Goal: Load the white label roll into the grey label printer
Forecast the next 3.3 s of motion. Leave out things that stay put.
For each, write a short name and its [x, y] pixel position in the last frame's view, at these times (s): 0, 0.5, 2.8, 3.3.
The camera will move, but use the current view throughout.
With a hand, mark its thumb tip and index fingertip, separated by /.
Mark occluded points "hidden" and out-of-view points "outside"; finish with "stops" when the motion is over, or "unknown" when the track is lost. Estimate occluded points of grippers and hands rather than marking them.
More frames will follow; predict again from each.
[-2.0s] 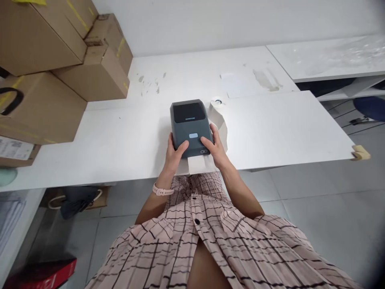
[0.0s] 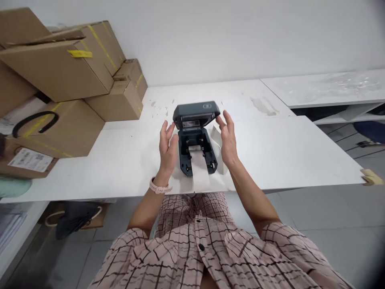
wide white label roll: [217, 133] [217, 133] [224, 125] [196, 145]
left hand: [177, 136]/[168, 121] [189, 148]/[179, 135] [183, 148]/[175, 135] [183, 148]/[175, 135]
right hand: [222, 128]/[223, 111] [199, 118]/[195, 113] [221, 132]/[217, 119] [194, 153]/[187, 142]

